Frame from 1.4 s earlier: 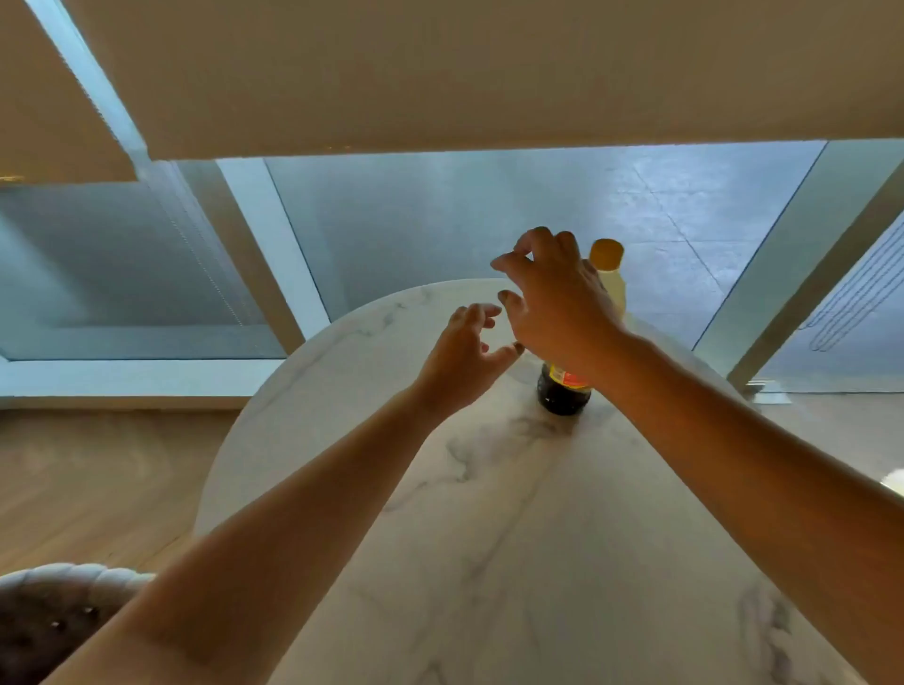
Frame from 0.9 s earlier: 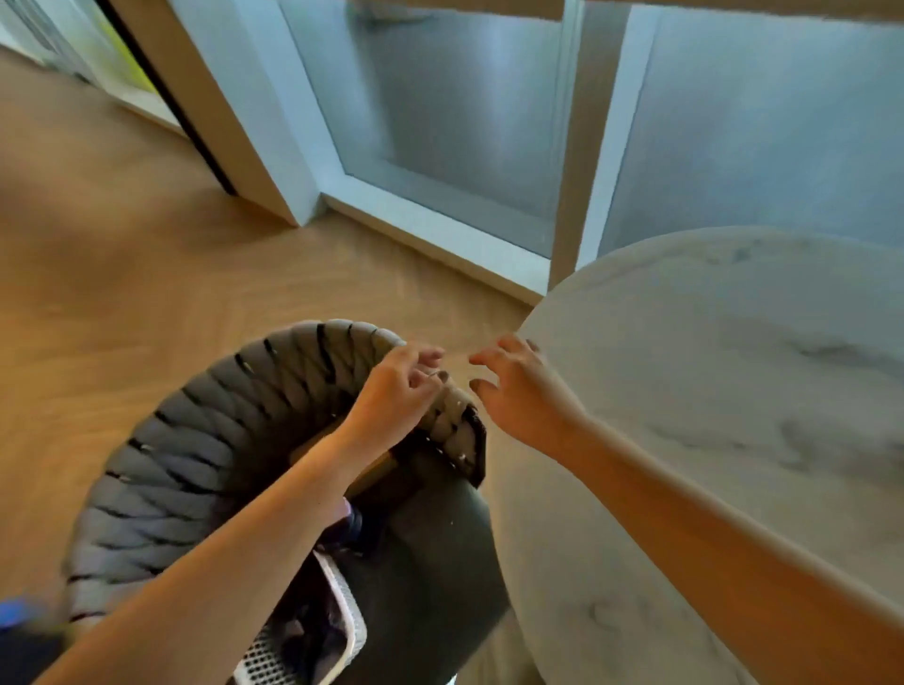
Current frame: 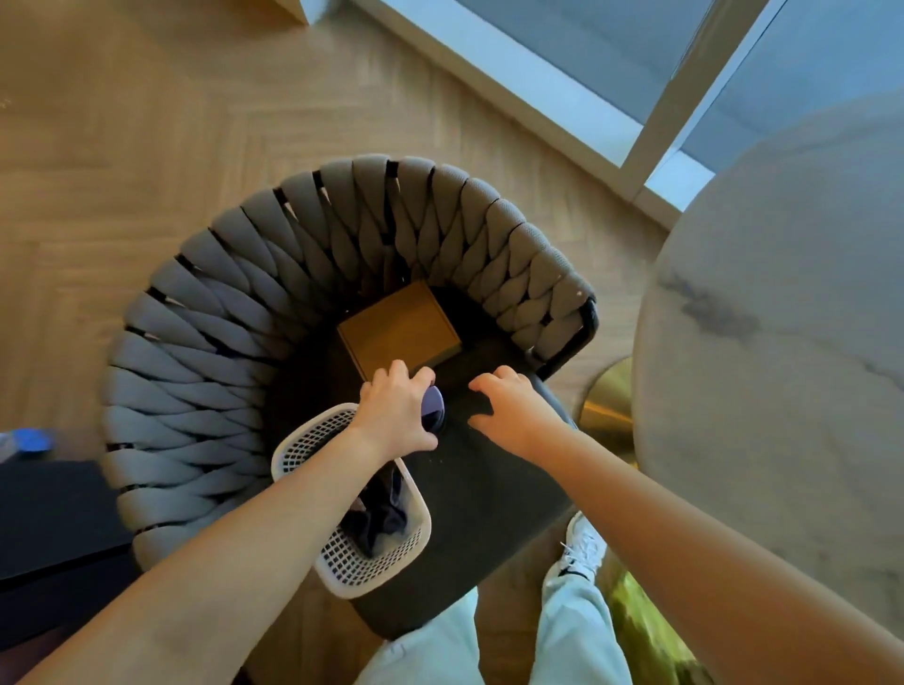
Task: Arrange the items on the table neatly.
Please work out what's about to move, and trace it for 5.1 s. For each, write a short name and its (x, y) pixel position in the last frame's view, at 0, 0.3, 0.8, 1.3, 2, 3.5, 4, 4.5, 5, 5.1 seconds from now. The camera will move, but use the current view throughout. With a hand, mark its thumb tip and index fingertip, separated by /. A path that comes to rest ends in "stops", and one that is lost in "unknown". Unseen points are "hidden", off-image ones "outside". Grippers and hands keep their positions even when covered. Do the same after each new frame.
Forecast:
black flask with flip lid: (428, 410) (485, 361) outside outside outside stops
brown cardboard box: (398, 332) (398, 332) (398, 332) hidden hidden (397, 315) (710, 278) outside outside outside
left hand: (436, 432)/(429, 378) (486, 401)/(488, 314) outside outside outside (335, 311)/(346, 323) (607, 261)/(613, 253) outside outside outside
right hand: (472, 412)/(468, 370) (481, 421)/(488, 335) outside outside outside (444, 326)/(462, 308) (795, 332)/(824, 304) outside outside outside

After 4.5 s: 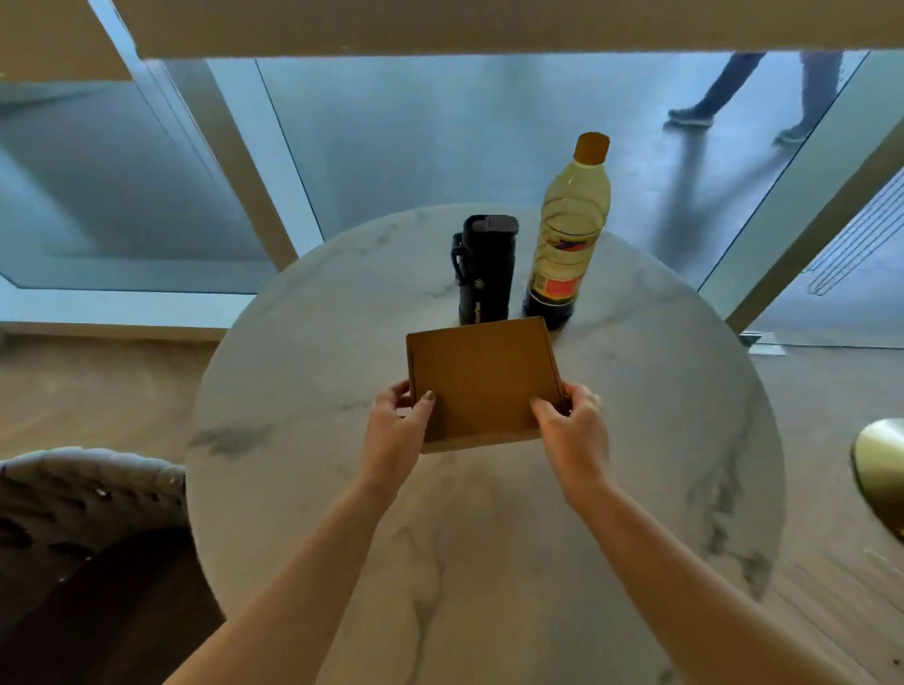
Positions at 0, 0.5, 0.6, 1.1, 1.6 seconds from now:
black flask with flip lid: (484, 271) (484, 271) (484, 271) (491, 266) (460, 261)
brown cardboard box: (483, 383) (516, 377) stops
clear plastic bottle with orange cap: (568, 236) (568, 236) (568, 236) (562, 232) (540, 239)
left hand: (429, 388)/(412, 379) (463, 347)/(426, 338) (475, 301)/(424, 267) (502, 271)/(479, 217) (472, 279)/(420, 215)
right hand: (536, 398)/(549, 384) (575, 345)/(595, 351) (570, 316)/(605, 301) (528, 259)/(573, 231) (537, 280)/(591, 266)

